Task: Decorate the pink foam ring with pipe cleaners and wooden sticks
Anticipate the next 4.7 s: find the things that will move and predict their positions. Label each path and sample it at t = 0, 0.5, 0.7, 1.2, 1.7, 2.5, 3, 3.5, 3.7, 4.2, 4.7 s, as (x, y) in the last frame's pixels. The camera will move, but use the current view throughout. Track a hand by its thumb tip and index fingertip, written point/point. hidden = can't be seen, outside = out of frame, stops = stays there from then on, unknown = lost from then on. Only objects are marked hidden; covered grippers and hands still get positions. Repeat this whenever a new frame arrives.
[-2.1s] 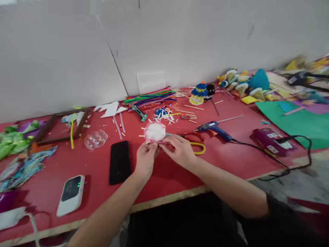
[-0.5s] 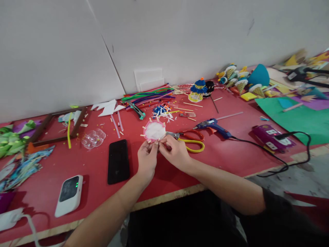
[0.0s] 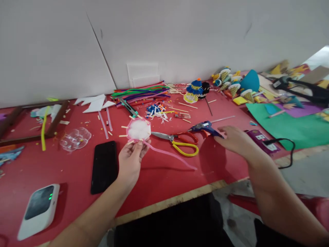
blue hot glue gun: (207, 128) (223, 110) (192, 118) (189, 135) (188, 136) (176, 151) (174, 151) stops
right hand: (215, 136)/(215, 134) (212, 119)/(214, 116) (188, 124)/(188, 122) (184, 139)/(181, 136) (183, 139)/(180, 138) (175, 154)/(168, 146) (174, 153)/(168, 148) (173, 155)/(168, 148) stops

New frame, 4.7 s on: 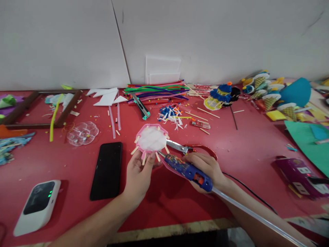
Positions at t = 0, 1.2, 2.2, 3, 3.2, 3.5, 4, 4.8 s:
blue hot glue gun: (189, 172) (190, 170) (191, 168) (191, 167) (191, 167) (192, 167) (193, 166) (200, 162)
right hand: (188, 173)/(182, 166) (189, 172)/(186, 167) (189, 172)/(188, 166) (192, 168)/(189, 165) (192, 168)/(189, 165) (191, 167)/(189, 165) (191, 168)/(190, 163) (194, 162)/(190, 155)

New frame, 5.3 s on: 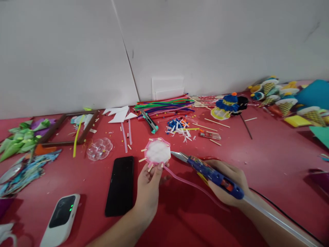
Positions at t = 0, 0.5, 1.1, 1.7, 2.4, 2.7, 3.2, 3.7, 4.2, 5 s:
pink ring with white center, wooden sticks and pipe cleaner: (158, 152) (159, 152) (158, 152) (158, 152) (158, 152) (157, 152) (157, 152) (160, 153) (162, 152) (169, 156)
blue hot glue gun: (215, 177) (218, 177) (218, 177) (218, 176) (220, 175) (216, 157) (254, 139) (246, 155) (250, 159) (250, 159)
left hand: (163, 164)/(159, 161) (163, 164)/(159, 164) (164, 165)/(159, 164) (163, 163)/(157, 163) (163, 164)/(157, 165) (163, 164)/(157, 165) (163, 164)/(156, 166) (166, 166)/(159, 167) (168, 166)/(164, 162) (171, 170)/(165, 167)
right hand: (209, 175)/(204, 170) (211, 173)/(205, 168) (211, 173)/(206, 169) (210, 172)/(204, 169) (210, 172)/(206, 167) (205, 164)/(203, 160) (253, 146)/(251, 153) (245, 151)/(246, 147) (182, 174)/(179, 172) (186, 172)/(186, 175)

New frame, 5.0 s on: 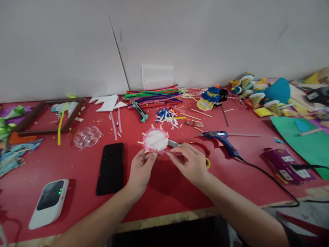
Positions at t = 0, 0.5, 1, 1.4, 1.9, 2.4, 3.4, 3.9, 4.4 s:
pink ring with white center, wooden sticks and pipe cleaner: (156, 141) (158, 142) (159, 141) (159, 141) (158, 141) (159, 141) (162, 141) (165, 137) (167, 137)
right hand: (170, 153)/(170, 156) (167, 155)/(175, 163) (166, 154)/(179, 165) (166, 153)/(178, 161) (169, 151)/(173, 153) (172, 151)/(168, 150) (170, 155)/(167, 151) (173, 152)/(171, 149) (174, 152)/(172, 150)

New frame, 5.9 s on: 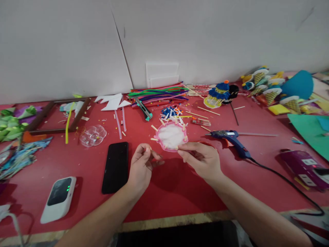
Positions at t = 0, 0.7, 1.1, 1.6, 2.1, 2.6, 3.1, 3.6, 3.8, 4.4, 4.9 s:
pink ring with white center, wooden sticks and pipe cleaner: (171, 136) (167, 140) (167, 141) (166, 143) stops
left hand: (153, 147)/(149, 152) (170, 158)/(162, 152) (169, 160)/(160, 155) (171, 161)/(161, 161) (172, 163)/(165, 154) (173, 163)/(168, 157) (172, 162)/(167, 156) stops
right hand: (179, 152)/(177, 150) (176, 156)/(173, 153) (176, 157)/(173, 155) (176, 159)/(173, 157) stops

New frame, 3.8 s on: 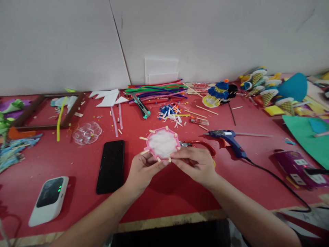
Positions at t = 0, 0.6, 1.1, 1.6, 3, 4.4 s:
left hand: (170, 162)/(167, 154) (170, 160)/(165, 152) (170, 161)/(165, 154) (171, 163)/(166, 155) (172, 166)/(168, 157) (169, 165)/(160, 150)

